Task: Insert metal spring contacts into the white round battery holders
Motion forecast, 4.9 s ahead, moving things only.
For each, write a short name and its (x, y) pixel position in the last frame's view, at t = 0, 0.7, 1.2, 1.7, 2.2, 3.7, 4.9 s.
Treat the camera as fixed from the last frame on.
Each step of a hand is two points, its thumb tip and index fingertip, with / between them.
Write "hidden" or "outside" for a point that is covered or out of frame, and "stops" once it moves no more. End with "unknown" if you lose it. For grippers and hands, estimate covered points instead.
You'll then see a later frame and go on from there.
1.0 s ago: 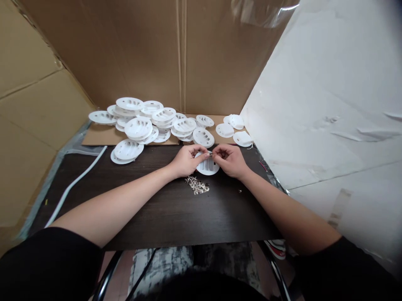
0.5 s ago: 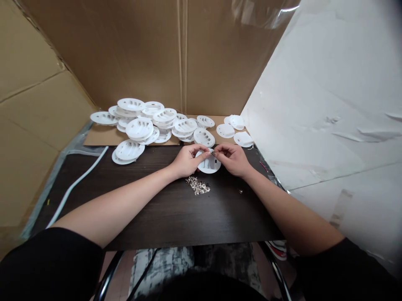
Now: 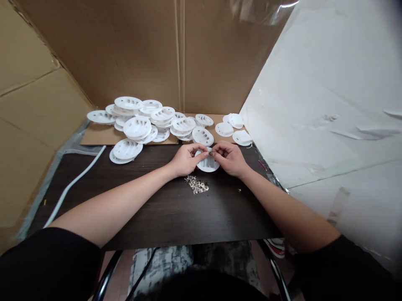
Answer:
right hand: (212, 154)/(214, 157) (211, 152)/(214, 154) (218, 152)/(218, 154) (214, 158)/(214, 160) (213, 158)/(213, 161) (207, 155)/(207, 152) (207, 158)/(209, 157)

